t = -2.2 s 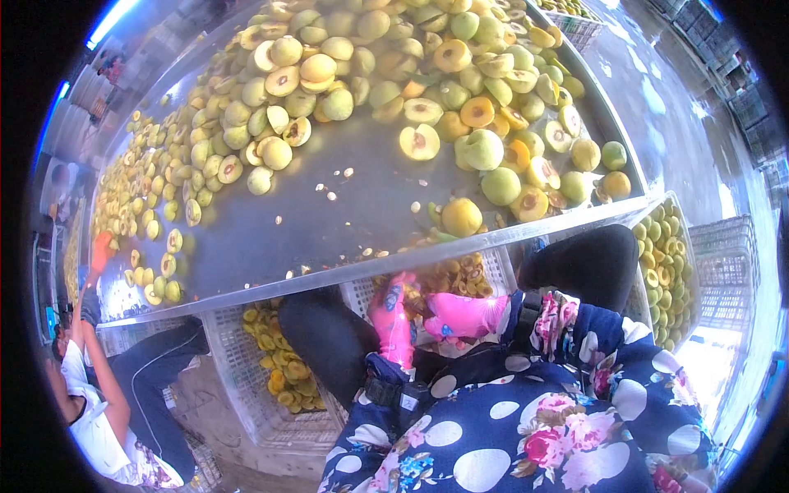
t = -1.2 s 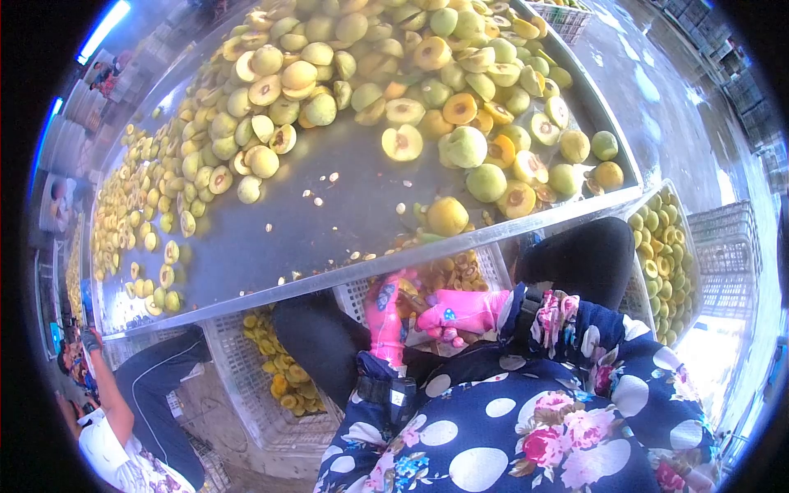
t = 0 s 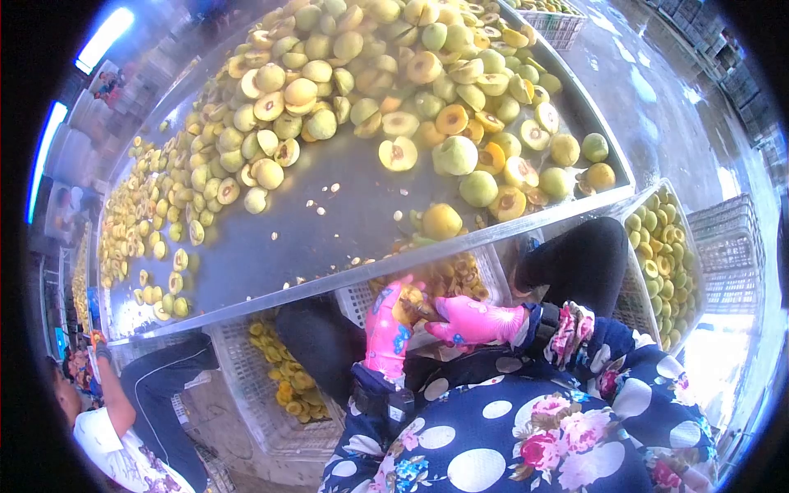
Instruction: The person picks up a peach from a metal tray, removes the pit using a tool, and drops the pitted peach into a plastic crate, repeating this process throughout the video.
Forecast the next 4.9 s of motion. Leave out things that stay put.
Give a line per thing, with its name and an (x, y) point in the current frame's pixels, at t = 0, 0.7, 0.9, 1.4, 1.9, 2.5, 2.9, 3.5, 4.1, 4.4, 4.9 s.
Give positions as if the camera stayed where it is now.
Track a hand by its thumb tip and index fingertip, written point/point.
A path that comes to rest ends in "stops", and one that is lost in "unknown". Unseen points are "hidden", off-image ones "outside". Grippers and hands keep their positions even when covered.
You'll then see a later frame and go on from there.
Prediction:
metal pitting tool: (425, 309) (426, 313) (425, 313) (424, 313) (431, 320) (415, 329) (451, 301) (445, 311) (447, 308) (481, 296) (503, 232)
yellow peach half: (411, 302) (413, 299) (417, 294) (416, 295) (422, 307) (408, 296) (396, 300) (266, 394) hidden hidden hidden
pale yellow peach half: (397, 153) (397, 153) (397, 153) (397, 153) (397, 153) (397, 153) (397, 153) (397, 153) (397, 153) (397, 153) (423, 225)
left hand: (392, 286)/(409, 278) (396, 282)/(416, 275) (395, 279)/(407, 269) (394, 280)/(411, 273) (410, 284)/(426, 283) (380, 284)/(400, 266) (372, 285)/(395, 271) (252, 386)/(254, 368) (241, 302)/(233, 288) (383, 156)/(364, 156) (436, 235)/(424, 198)
right hand: (431, 329)/(442, 324) (435, 335)/(436, 329) (435, 326)/(435, 311) (432, 335)/(437, 337) (440, 342)/(448, 345) (424, 347)/(433, 361) (460, 321)/(456, 330) (446, 327)/(445, 330) (444, 323)/(456, 331) (475, 313)/(479, 316) (495, 260)/(486, 245)

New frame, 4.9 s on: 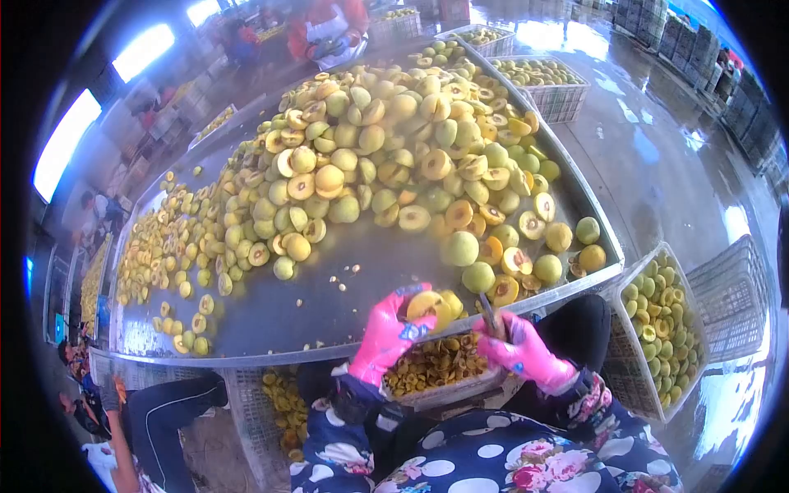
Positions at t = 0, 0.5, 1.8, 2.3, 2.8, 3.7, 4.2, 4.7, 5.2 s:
metal pitting tool: (491, 319) (454, 328) (443, 363) (440, 368) (440, 373) (435, 386) (428, 393) (427, 391) (437, 389)
pale yellow peach half: (428, 311) (430, 349) (425, 353) (430, 351) (430, 358) (436, 365) (435, 369) (429, 375) (425, 379)
left hand: (436, 321)/(428, 290) (429, 346)/(429, 324) (402, 340)/(417, 327) (416, 336)/(425, 330) (419, 343)/(428, 337) (423, 358)/(433, 355) (424, 357)/(431, 355) (424, 367)/(432, 364) (423, 364)/(436, 363)
right hand: (482, 342)/(477, 329) (443, 344)/(449, 336) (443, 383)/(449, 362) (448, 388)/(452, 375) (447, 384)/(451, 383) (436, 403)/(439, 402) (434, 410)/(439, 410) (433, 410)/(456, 415) (442, 406)/(455, 410)

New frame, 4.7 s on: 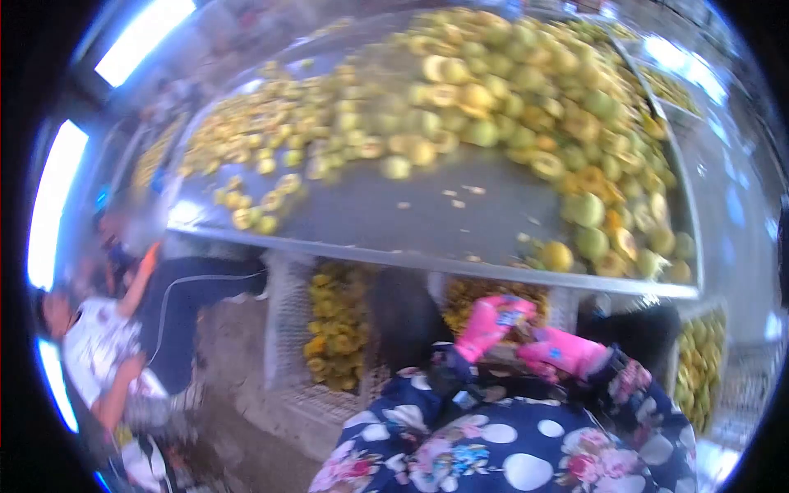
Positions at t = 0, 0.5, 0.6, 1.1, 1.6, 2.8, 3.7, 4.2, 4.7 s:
metal pitting tool: (524, 333) (528, 336) (529, 336) (523, 336) (525, 331) (527, 327) (519, 316) (539, 309) (542, 324)
pale yellow peach half: (519, 320) (515, 323) (515, 323) (513, 321) (514, 315) (513, 315) (505, 300) (473, 308) hidden
left hand: (525, 309)/(530, 309) (522, 305)/(531, 310) (524, 305)/(531, 310) (516, 303)/(521, 307) (513, 296)/(523, 300) (511, 294)/(521, 297) (493, 281)/(503, 277) (453, 288)/(478, 282) (318, 349)/(315, 351)
right hand: (523, 355)/(543, 367) (528, 354)/(536, 364) (528, 354)/(537, 364) (521, 352)/(531, 363) (522, 346)/(535, 361) (524, 348)/(535, 358) (514, 335)/(522, 348) (528, 325)/(533, 334) (535, 333)/(541, 346)

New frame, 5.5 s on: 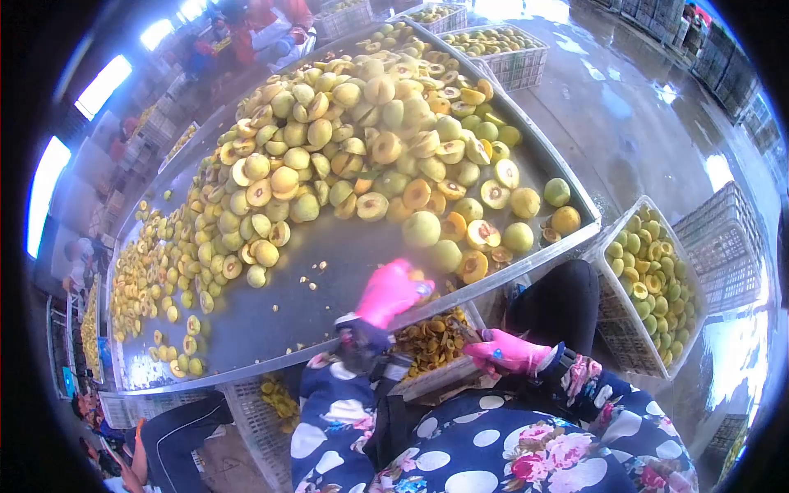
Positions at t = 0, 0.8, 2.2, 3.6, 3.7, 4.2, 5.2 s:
metal pitting tool: (470, 335) (429, 357) (407, 370) (401, 378) (398, 374) stops
golden yellow peach half: (417, 283) (391, 346) (387, 367) stops
left hand: (438, 281)/(423, 272) (366, 347)/(380, 317) (352, 353)/(387, 341) (374, 355)/(376, 354) (376, 354)/(377, 350) (371, 352)/(373, 348) (376, 349)/(385, 346)
right hand: (466, 351)/(475, 355) (431, 378)/(423, 372) (418, 389)/(424, 369) (407, 385)/(408, 372) (408, 381)/(407, 370) (409, 376)/(408, 364) (405, 388)/(417, 390)

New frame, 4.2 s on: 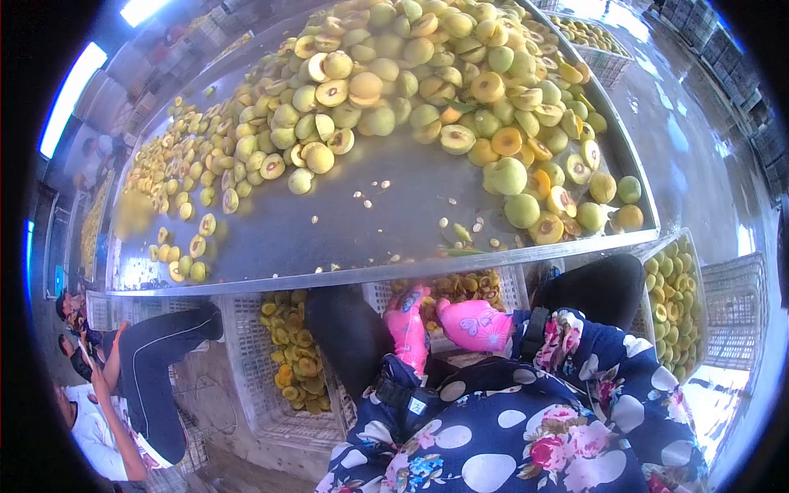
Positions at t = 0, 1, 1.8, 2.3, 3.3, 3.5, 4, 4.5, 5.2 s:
metal pitting tool: (441, 321) (442, 319) (469, 306) (479, 322) (483, 320) (480, 320) (483, 313) (479, 313) (473, 295)
golden yellow peach half: (428, 307) (433, 310) (391, 307) hidden hidden hidden hidden hidden hidden
yellow-green peach half: (301, 181) (301, 181) (301, 181) (301, 181) (301, 181) (301, 181) (301, 181) (309, 192) (447, 279)
yellow peach half: (319, 159) (319, 159) (319, 159) (319, 159) (319, 159) (319, 159) (319, 159) (346, 164) (346, 173)
left hand: (419, 290)/(419, 287) (424, 288)/(432, 288) (367, 296)/(391, 283) (277, 394)/(281, 393) (343, 395)/(341, 394) (361, 407)/(355, 404) (268, 213)/(268, 214) (292, 184)/(312, 171) (426, 253)/(447, 245)
right hand: (453, 326)/(454, 313) (449, 338)/(460, 342) (467, 326)/(480, 334) (477, 335)/(481, 339) (480, 332)/(484, 335) (478, 333)/(482, 334) (479, 328)/(485, 332) (477, 327)/(478, 328) (473, 319)/(478, 308)

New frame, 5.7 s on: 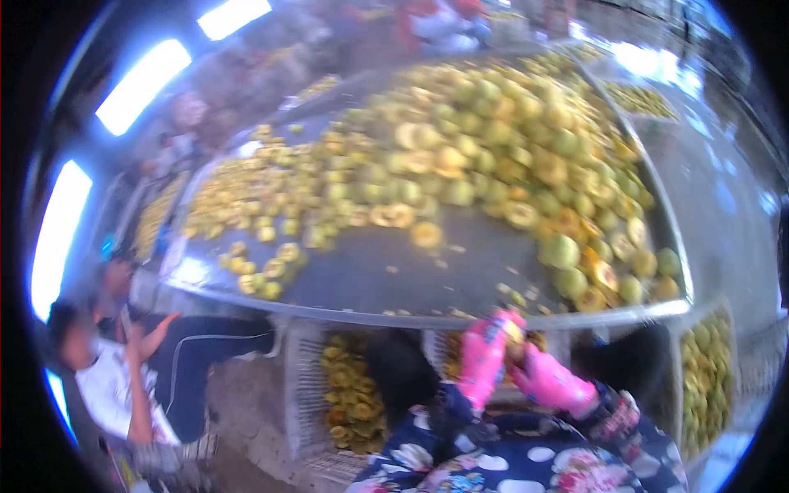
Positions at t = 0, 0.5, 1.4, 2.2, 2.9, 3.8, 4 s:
metal pitting tool: (517, 354) (513, 360) (502, 371) (513, 362) (538, 366) stops
yellow-green peach half: (512, 333) (505, 339) (498, 349) (416, 354) hidden hidden hidden
yellow peach half: (427, 234) (427, 234) (427, 234) (427, 234) (435, 229) (407, 216) (411, 229)
left hand: (505, 319)/(517, 323) (498, 322)/(505, 320) (493, 334)/(501, 333) (402, 334)/(416, 330) (444, 229)/(437, 229) (412, 212)/(401, 213) (406, 224)/(416, 226)
right hand: (510, 370)/(520, 361) (514, 377)/(515, 379) (500, 390)/(503, 390) (512, 384)/(508, 392) (531, 378)/(540, 376) (531, 378)/(542, 379) (530, 382)/(540, 384)

